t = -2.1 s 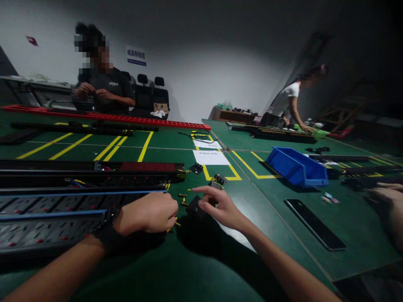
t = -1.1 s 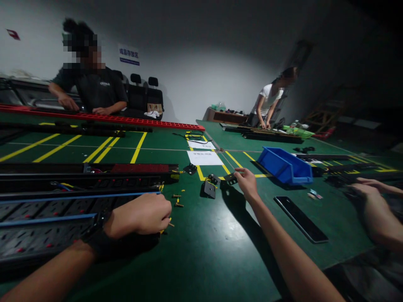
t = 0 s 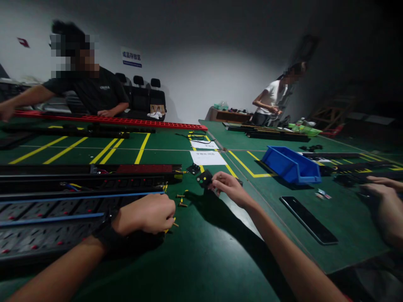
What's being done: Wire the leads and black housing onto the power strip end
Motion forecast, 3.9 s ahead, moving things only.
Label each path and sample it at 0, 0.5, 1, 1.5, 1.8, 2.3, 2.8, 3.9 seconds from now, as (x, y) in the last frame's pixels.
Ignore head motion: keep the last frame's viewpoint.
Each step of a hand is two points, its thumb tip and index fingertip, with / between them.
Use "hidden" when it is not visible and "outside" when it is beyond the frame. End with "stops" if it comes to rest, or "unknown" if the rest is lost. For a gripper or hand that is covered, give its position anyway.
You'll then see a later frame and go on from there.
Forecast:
black plastic end housing: (205, 179) (177, 231) (173, 236) (172, 233) stops
left hand: (169, 218)/(161, 230) (170, 220)/(161, 229) (170, 220)/(163, 227) (169, 220)/(162, 228) (172, 218)/(162, 230) (173, 224)/(166, 227) (176, 192)/(164, 200) (164, 187)/(158, 193)
right hand: (212, 182)/(213, 183) (188, 233)/(192, 227) (186, 235)/(185, 228) (187, 234)/(185, 223) (183, 228)/(183, 221) (178, 225)/(185, 227) (182, 219)/(189, 224) (189, 215)/(187, 217)

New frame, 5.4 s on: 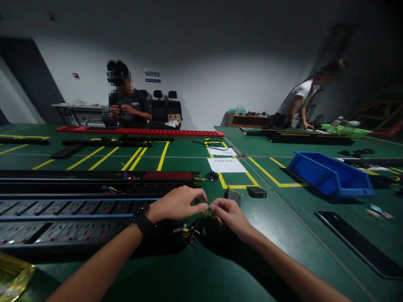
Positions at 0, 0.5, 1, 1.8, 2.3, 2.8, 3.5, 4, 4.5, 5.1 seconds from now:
black plastic end housing: (233, 196) (233, 196) (233, 196) (233, 196) (233, 196) (233, 196) (233, 196) (233, 196) (229, 197) (223, 203)
left hand: (206, 206)/(204, 205) (200, 205)/(201, 208) (189, 201)/(190, 203) (181, 206)/(185, 209) (182, 204)/(185, 206) (183, 204)/(184, 206) (189, 205)/(189, 209) stops
right hand: (207, 205)/(211, 213) (211, 202)/(214, 214) (211, 199)/(212, 211) (210, 203)/(211, 214) (209, 203)/(210, 215) (208, 204)/(210, 215) (207, 214)/(202, 208) (210, 217)/(207, 218) (232, 202)/(232, 204) (220, 208)/(216, 196)

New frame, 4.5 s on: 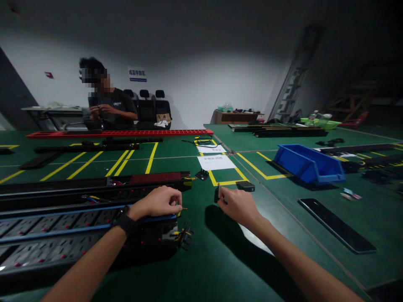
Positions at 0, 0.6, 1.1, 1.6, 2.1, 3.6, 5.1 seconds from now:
black plastic end housing: (219, 195) (213, 202) (211, 204) (209, 202) (204, 207) (201, 206) (185, 216)
right hand: (223, 199)/(223, 201) (212, 207)/(206, 195) (206, 215)/(203, 194) (204, 210)/(202, 195) (205, 216)/(199, 197) (211, 205)/(209, 203) (196, 225)/(185, 223)

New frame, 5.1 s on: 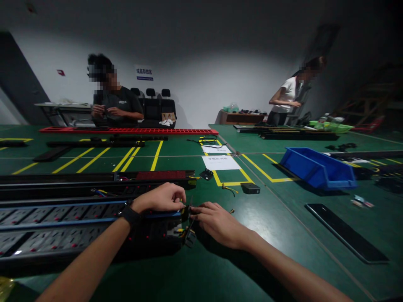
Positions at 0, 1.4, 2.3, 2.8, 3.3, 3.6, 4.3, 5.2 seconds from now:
short dark wire lead with yellow tips: (232, 211) (232, 211) (232, 211) hidden hidden hidden (223, 207) (186, 185)
left hand: (180, 207)/(183, 206) (181, 203)/(179, 205) (183, 202)/(179, 204) (184, 200)/(176, 203) (186, 189)/(175, 200) (182, 181)/(176, 195) (176, 177)/(172, 188) (187, 190)/(186, 188)
right hand: (200, 223)/(189, 221) (200, 231)/(185, 221) (192, 227)/(184, 223) (207, 220)/(206, 223) (205, 218)/(205, 221) (205, 218)/(204, 221) (225, 207)/(219, 209) (185, 186)/(188, 189)

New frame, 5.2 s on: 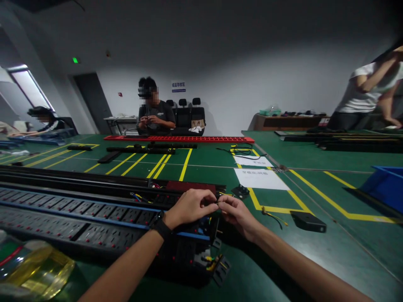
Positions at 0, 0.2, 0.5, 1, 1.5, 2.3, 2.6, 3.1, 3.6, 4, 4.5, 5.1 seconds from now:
short dark wire lead with yellow tips: (218, 204) (216, 203) (214, 200) (210, 205) (210, 205) (210, 206) (210, 205) (210, 205) (213, 206) (213, 206) (215, 205) hidden
left hand: (219, 208)/(217, 205) (214, 205)/(214, 205) (206, 199)/(206, 200) (205, 203)/(204, 203) (206, 203)/(205, 204) (206, 202)/(205, 202) (207, 202)/(207, 205) (204, 204)/(209, 206) (205, 204)/(212, 204) stops
right hand: (216, 203)/(219, 206) (218, 204)/(217, 203) (221, 207)/(216, 201) (221, 211)/(211, 206) (221, 212)/(211, 206) (220, 214)/(212, 207) (220, 216)/(210, 206) (221, 220)/(209, 207) (221, 213)/(214, 204) (221, 212)/(215, 205) (217, 206)/(214, 211) (235, 205)/(229, 206)

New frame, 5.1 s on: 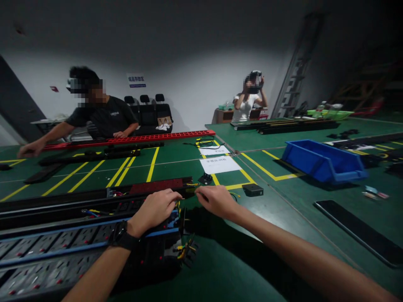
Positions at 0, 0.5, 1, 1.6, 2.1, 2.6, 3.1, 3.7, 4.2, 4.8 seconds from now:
black plastic end housing: (253, 190) (254, 188) (248, 183) (217, 203) (194, 204) (190, 205) (183, 208) (183, 207) (184, 205) (186, 204)
left hand: (172, 202)/(182, 200) (173, 202)/(182, 200) (173, 202)/(181, 201) (173, 202)/(181, 202) (173, 202)/(181, 201) (174, 203)/(182, 201) (174, 203)/(181, 202) (172, 203)/(177, 205) stops
right hand: (200, 195)/(196, 197) (251, 183)/(254, 183) (249, 180)/(250, 178) (221, 206)/(220, 208) (200, 207)/(200, 211) (200, 209)/(193, 210) (196, 214)/(184, 211) (199, 216)/(179, 212) (198, 213)/(187, 210) (196, 213)/(191, 211)

